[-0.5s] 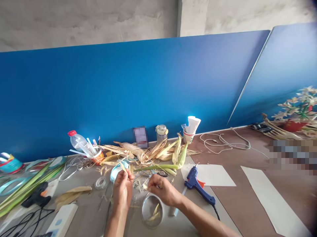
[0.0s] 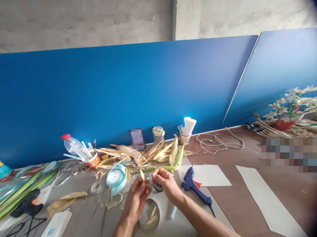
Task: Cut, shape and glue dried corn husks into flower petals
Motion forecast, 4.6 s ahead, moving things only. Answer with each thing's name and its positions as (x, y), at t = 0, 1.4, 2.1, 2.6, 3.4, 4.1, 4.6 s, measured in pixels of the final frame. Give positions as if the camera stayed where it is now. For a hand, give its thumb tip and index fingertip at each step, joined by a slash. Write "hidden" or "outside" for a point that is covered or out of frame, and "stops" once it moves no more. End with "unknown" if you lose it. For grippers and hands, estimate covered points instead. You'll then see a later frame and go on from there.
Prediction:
corn husk petal cluster: (143, 176) (146, 178) (138, 175) (137, 175) stops
blue hot glue gun: (191, 182) (191, 182) (188, 181) (190, 181) (154, 185) (149, 190) (148, 190)
left hand: (146, 183)/(146, 182) (147, 185)/(147, 184) (140, 181)/(138, 181) (139, 181)/(138, 181) (137, 179)/(135, 180) stops
right hand: (153, 174)/(155, 178) (147, 178)/(152, 183) (187, 187)/(186, 184) (199, 192)/(195, 186) (156, 197)/(156, 194) (150, 205)/(155, 201) (151, 203)/(155, 203)

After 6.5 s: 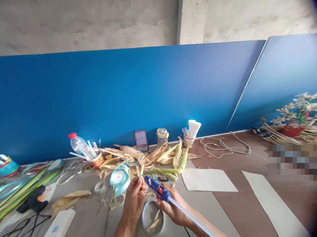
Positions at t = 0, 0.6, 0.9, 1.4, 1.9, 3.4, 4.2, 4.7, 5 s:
corn husk petal cluster: (140, 172) (140, 174) (140, 173) (141, 174) (139, 174) (146, 176) stops
blue hot glue gun: (157, 188) (157, 190) (157, 191) (167, 182) (182, 183) (200, 185) stops
left hand: (142, 179)/(141, 181) (143, 180)/(141, 181) (143, 180)/(140, 180) (143, 181)/(141, 181) (141, 180)/(140, 180) (148, 183)/(146, 181) (149, 183)/(149, 180) (149, 184)/(148, 181) (149, 185)/(148, 183)
right hand: (157, 202)/(161, 202) (158, 204)/(162, 202) (158, 204)/(162, 204) (168, 193)/(169, 192) (191, 191)/(186, 183) (149, 177)/(150, 183) (153, 178)/(156, 182) stops

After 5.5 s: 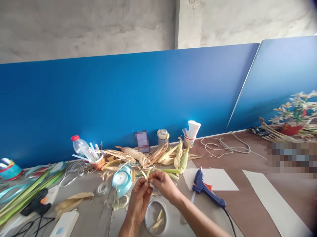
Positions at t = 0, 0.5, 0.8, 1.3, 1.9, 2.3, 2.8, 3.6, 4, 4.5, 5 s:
corn husk petal cluster: (147, 176) (147, 176) (146, 176) (148, 176) (147, 176) (147, 178) (144, 177) (149, 178) (147, 177) (143, 176) (138, 176)
left hand: (148, 182)/(147, 181) (149, 183)/(148, 183) (150, 182)/(149, 183) (150, 183)/(150, 184) (148, 181)/(149, 180) (150, 182)/(150, 183) (145, 181)/(145, 180) (149, 183)/(148, 185) (147, 182)/(146, 182) (145, 182)/(145, 182) (141, 181)/(141, 182)
right hand: (153, 180)/(150, 180) (150, 181)/(150, 180) (151, 182)/(150, 182) (151, 182)/(151, 185) (151, 175)/(149, 181) (152, 171)/(155, 180) (154, 171)/(156, 177) (155, 171)/(160, 176) (160, 166)/(164, 171) (164, 187)/(160, 180) (168, 188)/(162, 183)

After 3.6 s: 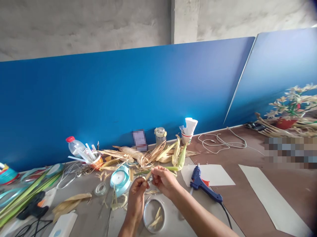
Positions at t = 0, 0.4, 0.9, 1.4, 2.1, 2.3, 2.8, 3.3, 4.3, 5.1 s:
corn husk petal cluster: (146, 177) (144, 176) (140, 176) (136, 175) (134, 173) stops
black-handled scissors: (159, 185) (159, 185) (158, 184) (159, 183) (159, 178) (153, 183) (147, 184) (147, 183) (159, 188) (158, 186)
left hand: (147, 182)/(146, 184) (145, 181)/(144, 182) (143, 181)/(142, 181) (139, 180)/(139, 182) (138, 179)/(136, 179) (138, 179)/(135, 179) (141, 180)/(137, 179) (142, 180)/(138, 179) (137, 179)/(135, 179) (138, 178)/(137, 179)
right hand: (152, 170)/(157, 175) (157, 165)/(161, 170) (163, 185)/(158, 178) (166, 186)/(160, 181) (157, 181)/(151, 175) (149, 185)/(146, 180) (147, 189)/(145, 189) (146, 187)/(143, 186) (149, 149)/(145, 142) (158, 197)/(158, 186)

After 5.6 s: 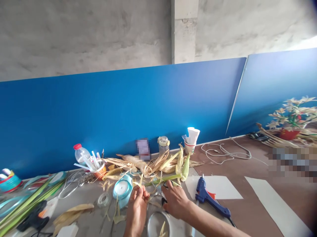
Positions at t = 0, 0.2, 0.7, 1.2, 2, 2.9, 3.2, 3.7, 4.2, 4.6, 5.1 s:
black-handled scissors: (163, 196) (163, 193) (163, 183) (152, 195) (153, 192) (153, 192) (156, 191) (158, 192) (152, 196) stops
right hand: (165, 205)/(164, 193) (168, 202)/(163, 192) (167, 191)/(161, 183) (151, 201)/(146, 195) (150, 196)/(146, 190) (151, 198)/(145, 190) (153, 191)/(149, 187) (154, 194)/(150, 189) (149, 201)/(144, 194) (150, 199)/(145, 191) (151, 199)/(145, 191)

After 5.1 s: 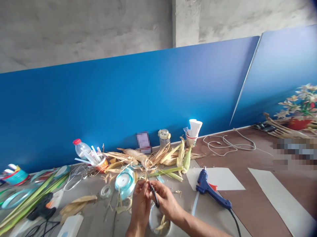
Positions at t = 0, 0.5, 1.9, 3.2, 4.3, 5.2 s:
black-handled scissors: (152, 188) (153, 188) (152, 189) (152, 189) (159, 176) (170, 189)
right hand: (150, 193)/(145, 185) (151, 193)/(146, 184) (150, 195)/(145, 184) (152, 194)/(145, 186) (157, 183)/(153, 177) (179, 191)/(169, 196)

